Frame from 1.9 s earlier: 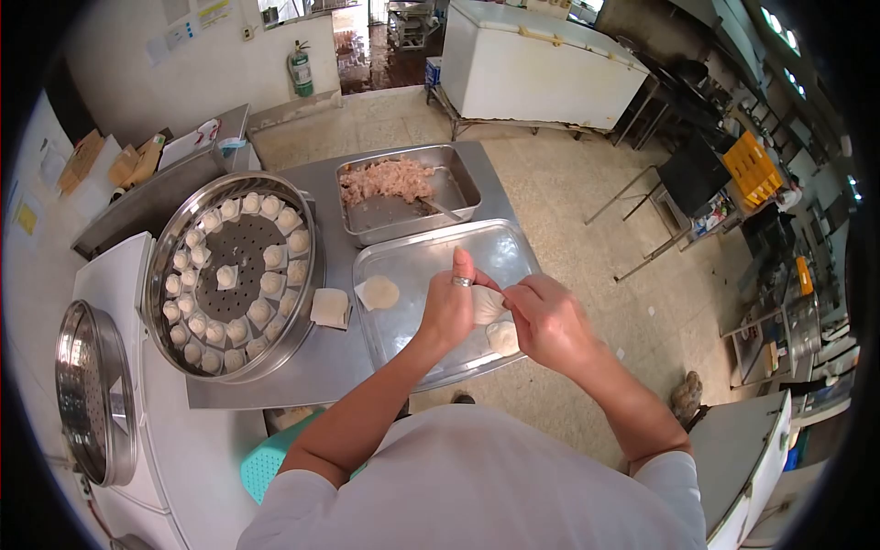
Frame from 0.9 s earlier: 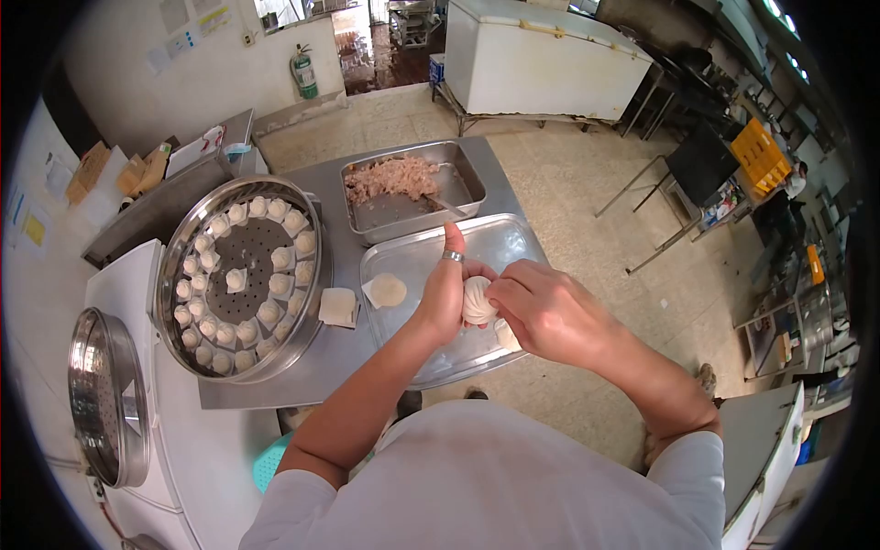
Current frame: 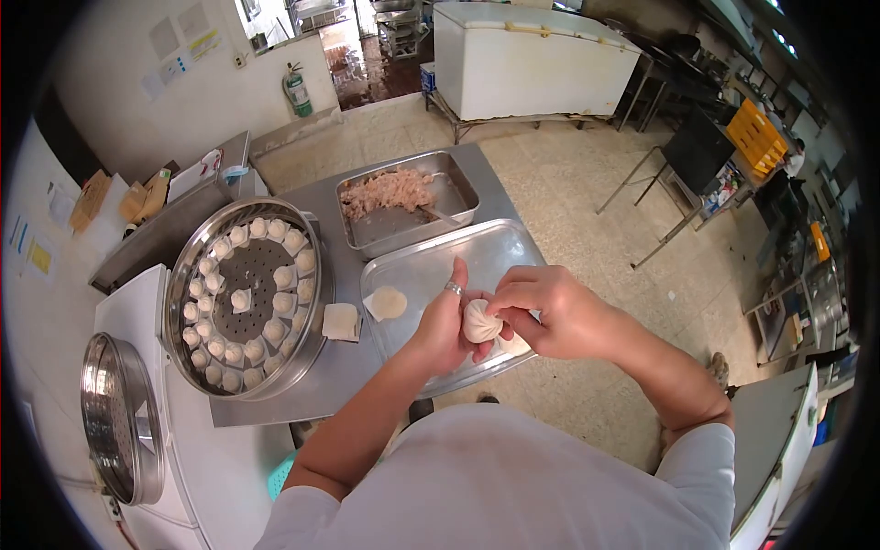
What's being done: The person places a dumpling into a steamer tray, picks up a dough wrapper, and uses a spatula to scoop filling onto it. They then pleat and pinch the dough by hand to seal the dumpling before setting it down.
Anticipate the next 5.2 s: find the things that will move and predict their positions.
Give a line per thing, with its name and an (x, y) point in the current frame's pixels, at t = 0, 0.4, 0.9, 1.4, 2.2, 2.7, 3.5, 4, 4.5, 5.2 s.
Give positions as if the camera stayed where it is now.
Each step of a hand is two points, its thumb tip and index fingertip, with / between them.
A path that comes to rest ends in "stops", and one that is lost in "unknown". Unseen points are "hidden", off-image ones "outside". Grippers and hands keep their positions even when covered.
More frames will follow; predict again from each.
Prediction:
pleated dumpling: (481, 320) (483, 325) (482, 328) (479, 327) (475, 326) (482, 326) (541, 337) (539, 352) (471, 304) (350, 287)
left hand: (450, 258)/(500, 311) (453, 274)/(501, 315) (447, 270)/(494, 314) (434, 273)/(496, 316) (433, 272)/(485, 307) (443, 274)/(490, 310) (498, 276)/(556, 303) (487, 303)/(539, 313) (414, 299)/(476, 305) (328, 298)/(374, 298)
right hand: (513, 320)/(497, 315) (508, 321)/(498, 312) (502, 316)/(497, 311) (500, 314)/(489, 308) (488, 317)/(492, 311) (497, 318)/(500, 315) (551, 353)/(556, 314) (548, 363)/(548, 331) (469, 315)/(459, 291) (351, 279)/(348, 273)

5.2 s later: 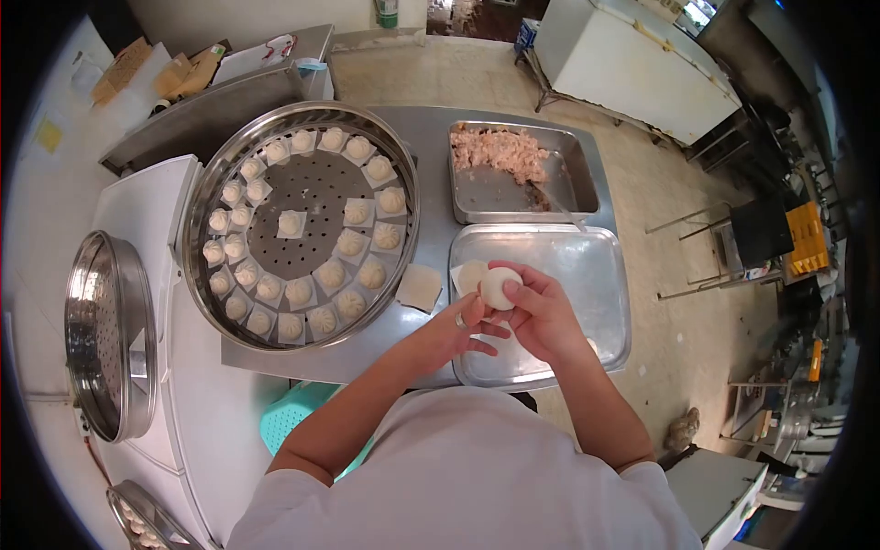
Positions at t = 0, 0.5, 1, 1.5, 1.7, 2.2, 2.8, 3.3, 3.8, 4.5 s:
pleated dumpling: (499, 287) (550, 303) (567, 325) (570, 323) (570, 325) (572, 322) (542, 321) (519, 316) stops
square paper liner: (458, 276) (459, 273) (460, 270) (463, 261) (467, 258) (469, 254) (521, 317) (509, 318) stops
left hand: (474, 297)/(505, 297) (470, 285)/(460, 262) (462, 272)/(453, 262) (462, 252)/(458, 245) (465, 250)/(460, 245) (468, 254)/(466, 240) (509, 319)/(521, 307) (497, 319)/(513, 304) (496, 325)/(509, 306) (480, 331)/(486, 311)
right hand: (510, 282)/(494, 265) (555, 304)/(551, 282) (579, 325)/(572, 308) (585, 325)/(578, 307) (585, 325)/(577, 309) (584, 326)/(578, 308) (547, 327)/(552, 304) (523, 323)/(525, 301) (521, 326)/(526, 303) (530, 328)/(529, 302)

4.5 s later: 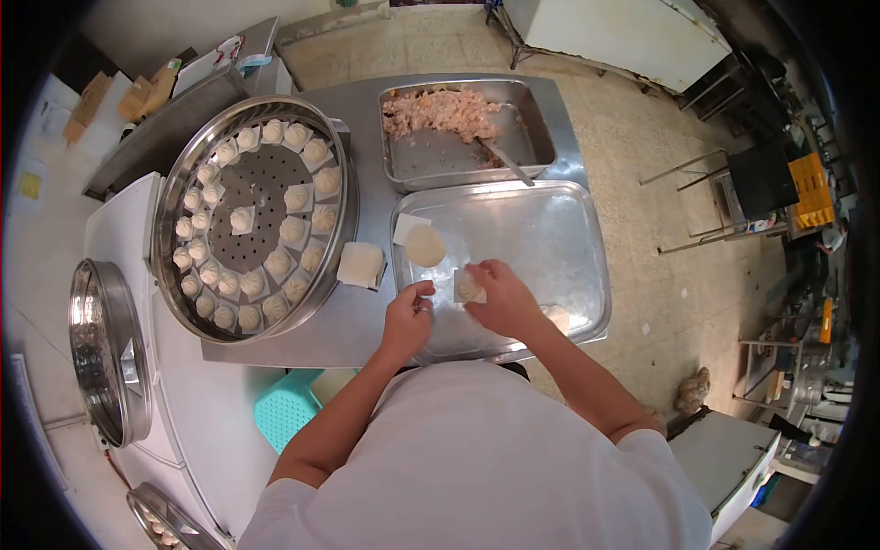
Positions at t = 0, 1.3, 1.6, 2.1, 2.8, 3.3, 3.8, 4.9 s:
pleated dumpling: (470, 287) (240, 168) (214, 169) (224, 173) (219, 175) (232, 163) stops
dough wrapper / dumpling: (557, 319) (557, 319) (557, 319) (557, 319) (557, 319) (557, 319) (548, 322) (519, 313)
square paper liner: (459, 293) (240, 183) (213, 179) (226, 181) (221, 183) (238, 167) stops
left hand: (424, 306)/(430, 284) (240, 286)/(229, 269) (247, 290)/(234, 272) (245, 292)/(232, 273) (246, 293)/(235, 275) (261, 290)/(253, 274) (449, 304)/(449, 282) (525, 308)/(520, 305)
right hand: (475, 300)/(470, 272) (234, 180)/(232, 162) (212, 174)/(208, 163) (223, 174)/(218, 167) (219, 173)/(213, 163) (337, 125)/(351, 128) (553, 322)/(561, 310) (535, 299)/(536, 306)

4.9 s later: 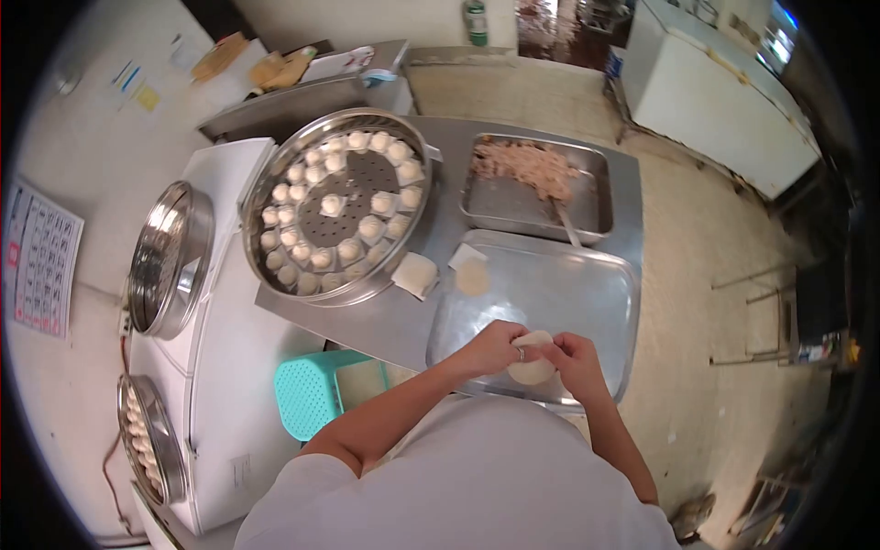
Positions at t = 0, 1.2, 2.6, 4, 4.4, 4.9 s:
dough wrapper / dumpling: (531, 357) (474, 299) (494, 278) (484, 197) (479, 205) (481, 217)
metal spatula: (567, 224) (561, 219) (569, 212) (511, 225) (567, 207) (549, 207)
left hand: (534, 352)/(533, 350) (471, 286)/(481, 295) (494, 267)/(506, 276) (469, 184)/(485, 182) (480, 197)/(485, 192) (492, 223)/(487, 209)
right hand: (545, 346)/(545, 355) (576, 217)/(580, 215) (599, 216)/(594, 221) (538, 269)/(531, 242) (601, 235)/(591, 225) (585, 220)/(580, 221)

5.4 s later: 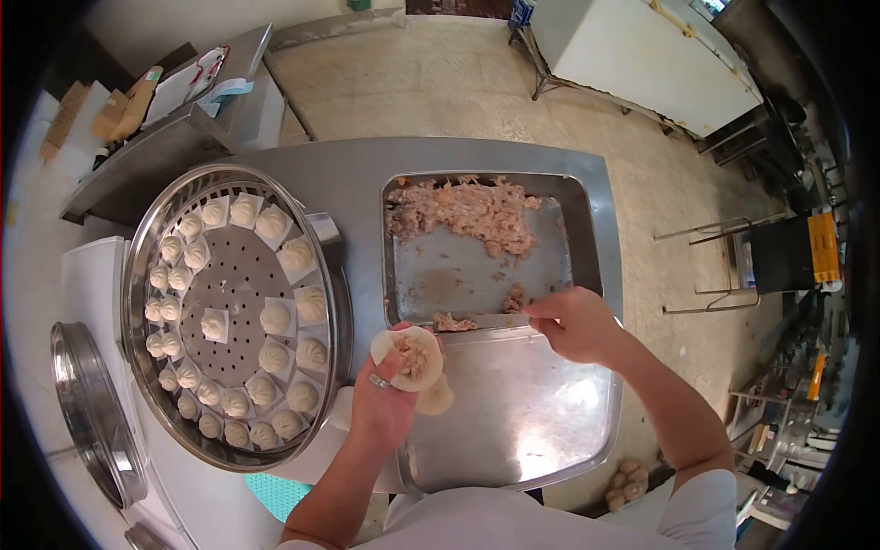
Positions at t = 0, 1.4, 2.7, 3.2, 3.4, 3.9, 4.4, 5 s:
dough wrapper / dumpling: (408, 359) (445, 351) (428, 407) (413, 437) (443, 458) (532, 485) (568, 506) (509, 530)
metal spatula: (492, 320) (500, 341) (544, 291) (532, 298) (545, 311) stops
left hand: (390, 350)/(406, 328) (382, 328)/(436, 321) (442, 408)/(439, 379) (411, 431)/(424, 410) (440, 456)/(455, 432) (538, 491)/(540, 466) (577, 505)/(573, 486) (515, 530)/(521, 510)
right hand: (541, 321)/(527, 314) (546, 422)/(535, 401) (573, 372)/(568, 349) (528, 389)/(536, 382) (483, 472)/(476, 472) (560, 488)/(550, 487) (595, 501)/(587, 494) (537, 532)/(539, 527)

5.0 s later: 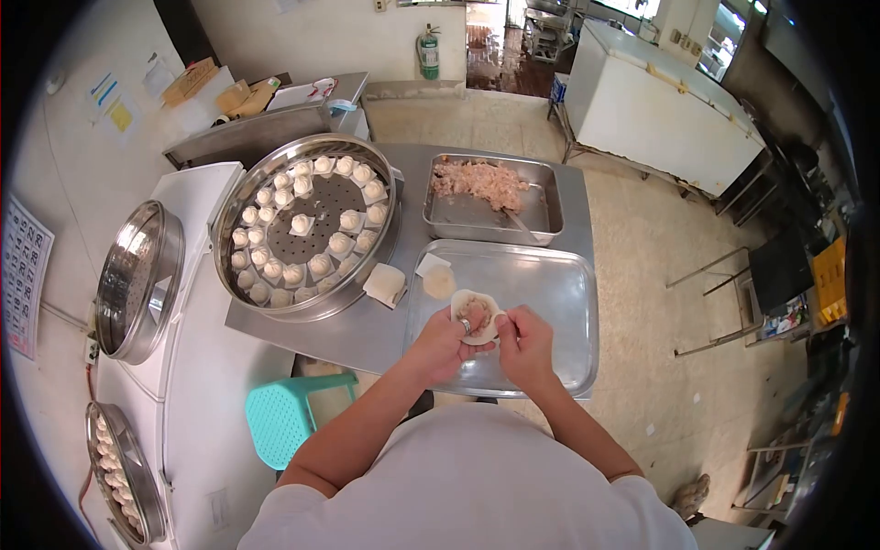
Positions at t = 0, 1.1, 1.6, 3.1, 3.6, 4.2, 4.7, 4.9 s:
dough wrapper / dumpling: (476, 316) (440, 330) (450, 339) (455, 346) (449, 324) stops
left hand: (479, 308)/(487, 306) (448, 324)/(456, 328) (461, 336)/(465, 339) (457, 343)/(468, 339) (432, 287)/(463, 310) (426, 294)/(454, 322) (423, 291)/(454, 322) (422, 287)/(448, 326)
right hand: (498, 319)/(501, 324) (463, 334)/(465, 335) (470, 340)/(473, 335) (469, 343)/(469, 340) (462, 331)/(462, 330) (457, 337)/(459, 331) (458, 332)/(458, 329) (452, 327)/(451, 323)

